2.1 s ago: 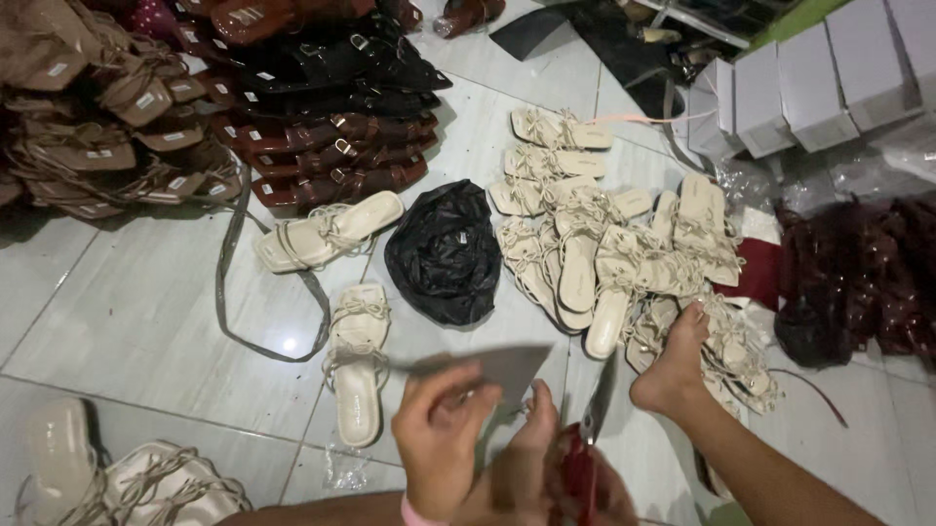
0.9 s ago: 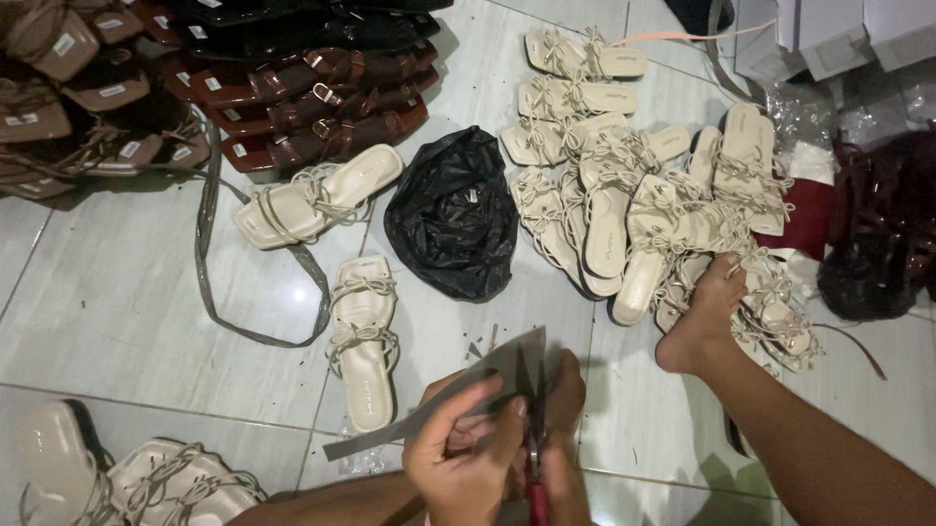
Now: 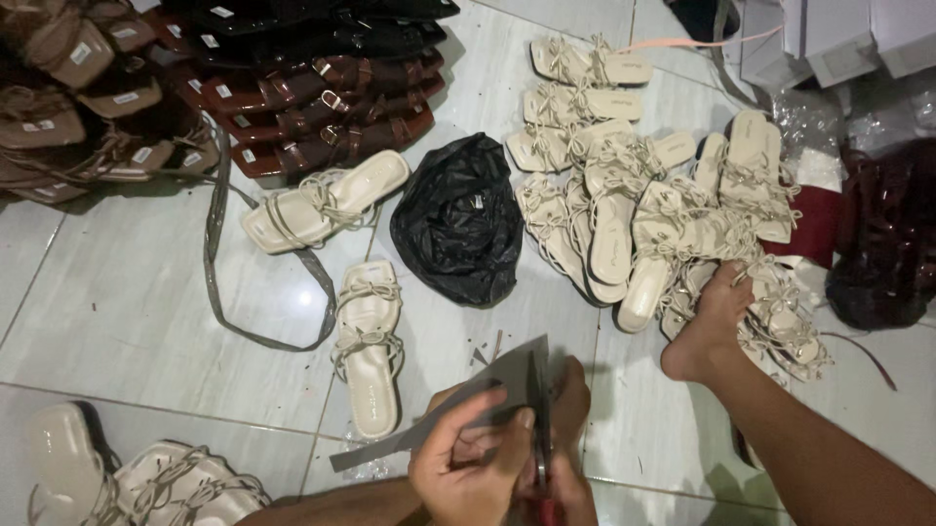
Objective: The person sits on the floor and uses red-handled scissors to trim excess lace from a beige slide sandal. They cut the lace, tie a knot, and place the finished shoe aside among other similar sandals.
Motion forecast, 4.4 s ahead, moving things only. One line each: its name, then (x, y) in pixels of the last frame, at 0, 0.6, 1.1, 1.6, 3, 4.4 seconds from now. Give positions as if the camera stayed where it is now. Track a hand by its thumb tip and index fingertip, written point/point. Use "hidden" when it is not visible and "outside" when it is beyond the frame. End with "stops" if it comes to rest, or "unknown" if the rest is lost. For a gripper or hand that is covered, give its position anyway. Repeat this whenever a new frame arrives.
red-handled scissors: (543, 468) (534, 426) (538, 428) (555, 433) (573, 445) (635, 442)
tapered gray sheet of material: (480, 390) (478, 358) (482, 360) (504, 369) (538, 413) (421, 368)
small gray snippet of material: hidden hidden hidden (492, 303) (602, 418) hidden
left hand: (522, 419)/(499, 395) (522, 382)/(503, 354) (527, 388)/(509, 360) (546, 402)/(531, 375) (590, 466)/(576, 431) (528, 392)/(531, 381)
right hand: (727, 263)/(741, 280) (739, 259)/(749, 277) (732, 261)/(752, 283) (738, 259)/(756, 282) (783, 288)/(785, 302) (778, 306)/(785, 312)

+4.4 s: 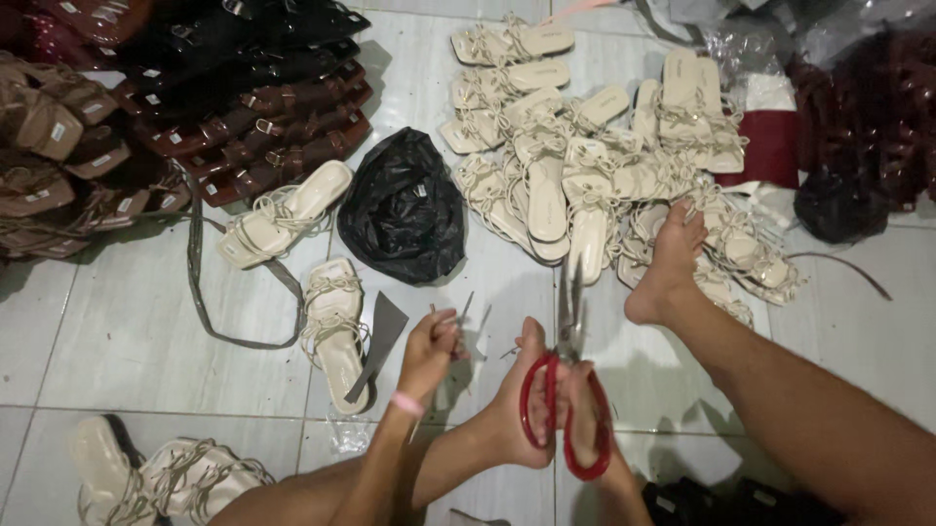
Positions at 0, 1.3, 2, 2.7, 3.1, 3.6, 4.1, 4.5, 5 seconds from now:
red-handled scissors: (567, 362) (504, 350) (509, 392) (464, 418) (477, 412) (486, 407) (464, 421) (447, 413) (509, 403)
small gray snippet of material: hidden (411, 372) (411, 352) (411, 355) (431, 353) (413, 340) (428, 354) (426, 355) (403, 340)
left hand: (454, 329)/(458, 320) (397, 378)/(405, 362) (401, 362)/(398, 351) (404, 361)/(400, 352) (421, 360)/(421, 352) (407, 349)/(405, 340) (423, 364)/(421, 354) (422, 365)/(421, 356) (396, 347)/(383, 331)
right hand: (664, 212)/(684, 218) (453, 375)/(472, 321) (612, 195)/(660, 215) (617, 192)/(657, 209) (616, 195)/(663, 211) (633, 193)/(667, 213) (627, 194)/(664, 214) (498, 343)/(516, 328) (513, 407)/(481, 414)

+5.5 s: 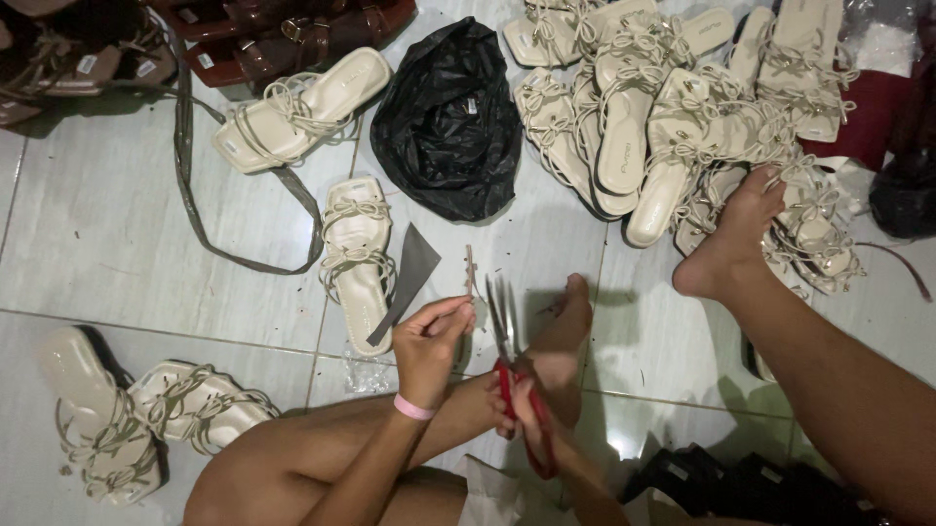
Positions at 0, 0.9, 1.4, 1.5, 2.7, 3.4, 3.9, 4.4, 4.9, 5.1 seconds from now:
red-handled scissors: (509, 365) (510, 371) (514, 368) (514, 368) (530, 364) (508, 376) (513, 373) (516, 370) (504, 376) (505, 377)
left hand: (467, 311)/(468, 299) (480, 318)/(482, 302) (484, 325)/(488, 311) (482, 325)/(486, 311) (469, 320)/(470, 306) (479, 329)/(480, 318) (472, 327)/(476, 313) stops
right hand: (530, 373)/(490, 384) (510, 384)/(498, 386) (509, 384)/(501, 383) (509, 386)/(503, 381) (535, 379)/(501, 376) (510, 386)/(503, 388) (518, 378)/(506, 385) (525, 385)/(513, 386) (503, 389)/(499, 389) (501, 388)/(498, 389)

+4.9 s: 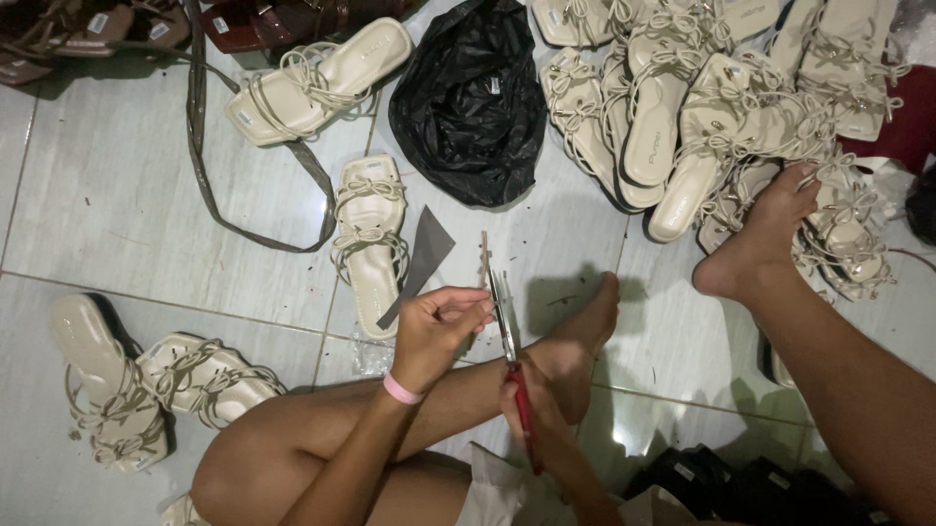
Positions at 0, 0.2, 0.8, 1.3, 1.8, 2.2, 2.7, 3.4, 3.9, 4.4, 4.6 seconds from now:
red-handled scissors: (513, 365) (514, 366) (510, 355) (487, 344) (488, 343) (497, 342) (499, 342) (545, 304) (568, 286) (493, 329) (490, 335)
small gray snippet of material: (493, 301) (494, 302) (487, 282) (467, 271) (468, 273) (470, 277) (467, 279) hidden hidden (462, 276) (457, 274)
left hand: (485, 308)/(488, 297) (486, 309)/(489, 298) (476, 293)/(478, 281) (454, 280)/(458, 270) (458, 284)/(458, 270) (461, 287)/(462, 272) (456, 286)/(457, 273) (427, 274)/(430, 262) (427, 264)/(434, 257) (451, 276)/(458, 272) (450, 276)/(455, 273)
right hand: (512, 378)/(508, 378) (510, 377)/(506, 378) (507, 377)/(495, 368) (549, 311)/(547, 309) (769, 155)/(775, 177) (790, 146)/(807, 177) (788, 147)/(810, 175) (595, 265)/(642, 248) (559, 284)/(601, 267) (727, 156)/(745, 173) (735, 148)/(748, 166)

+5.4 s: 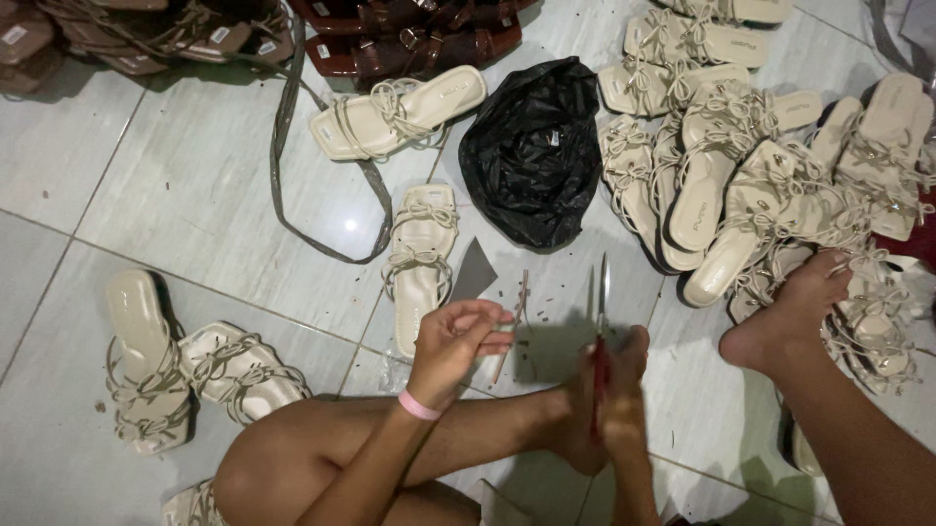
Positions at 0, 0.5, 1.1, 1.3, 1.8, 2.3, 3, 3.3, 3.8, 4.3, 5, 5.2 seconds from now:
red-handled scissors: (601, 345) (599, 339) (579, 326) (579, 326) (579, 326) (585, 330) (622, 342) (606, 355) (583, 345) (581, 371) (581, 378) (606, 375)
beige laced slide sandal: (423, 269) (423, 269) (423, 269) (423, 261) (475, 307) (478, 313) (488, 312) (488, 314) (501, 308) (509, 311) stops
left hand: (489, 314)/(498, 309) (380, 253)/(382, 244) (399, 237)/(403, 233) (413, 240)/(418, 236) (474, 295)/(479, 295) (452, 292)/(454, 291) (484, 302)/(480, 304) (473, 292)/(469, 304) (498, 329)/(503, 338) (508, 340)/(516, 342) stops
right hand: (609, 327)/(628, 332) (585, 358)/(604, 357) (457, 294)/(466, 270) (430, 263)/(436, 240) (517, 326)/(524, 307) (573, 371)/(624, 326) (599, 370)/(597, 364) (565, 394)/(579, 377) (573, 372)/(570, 347) (583, 412)/(579, 394) (583, 409)/(584, 388) (603, 396)/(604, 399)

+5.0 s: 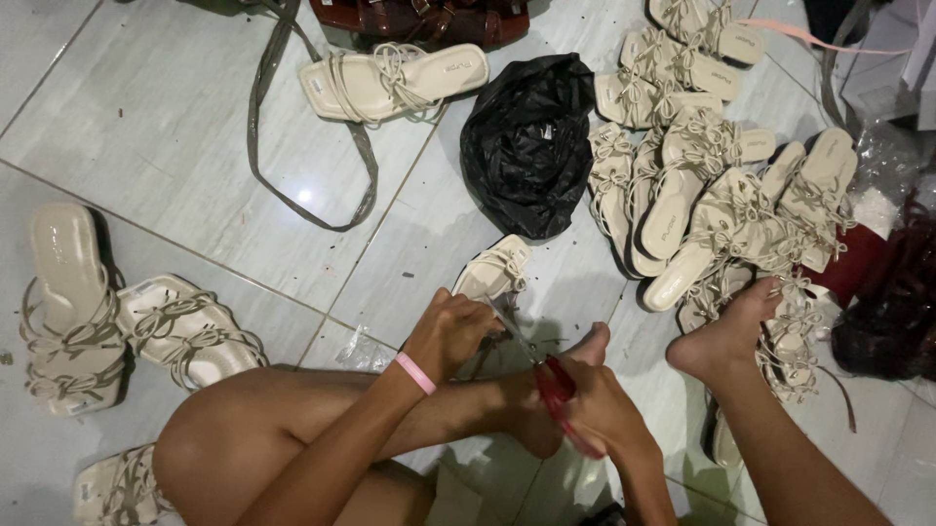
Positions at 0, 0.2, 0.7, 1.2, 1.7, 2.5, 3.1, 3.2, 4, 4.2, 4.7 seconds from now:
red-handled scissors: (538, 364) (560, 363) (617, 346) stops
beige laced slide sandal: (477, 297) (474, 295) (463, 302) (458, 301) (455, 303) (449, 307) stops
small white size sticker: hidden hidden hidden hidden hidden hidden hidden hidden hidden (449, 288) (468, 336)
left hand: (488, 325)/(490, 332) (484, 322)/(490, 328) (471, 291)/(469, 281) (470, 285)/(465, 277) (463, 277)/(465, 278) (476, 274)/(475, 275) (568, 106)/(565, 107) (556, 111)/(552, 109) (540, 199)/(537, 195) (478, 288)/(475, 286) (464, 330)/(466, 332)
right hand: (547, 389)/(547, 371) (565, 379)/(563, 383) (610, 368)/(625, 375) (496, 312)/(501, 302) (476, 299)/(479, 290) (479, 284)/(486, 278) (471, 281)/(477, 272) (471, 286)/(477, 270) (503, 305)/(498, 300) (492, 348)/(487, 345) (481, 363)/(487, 355)

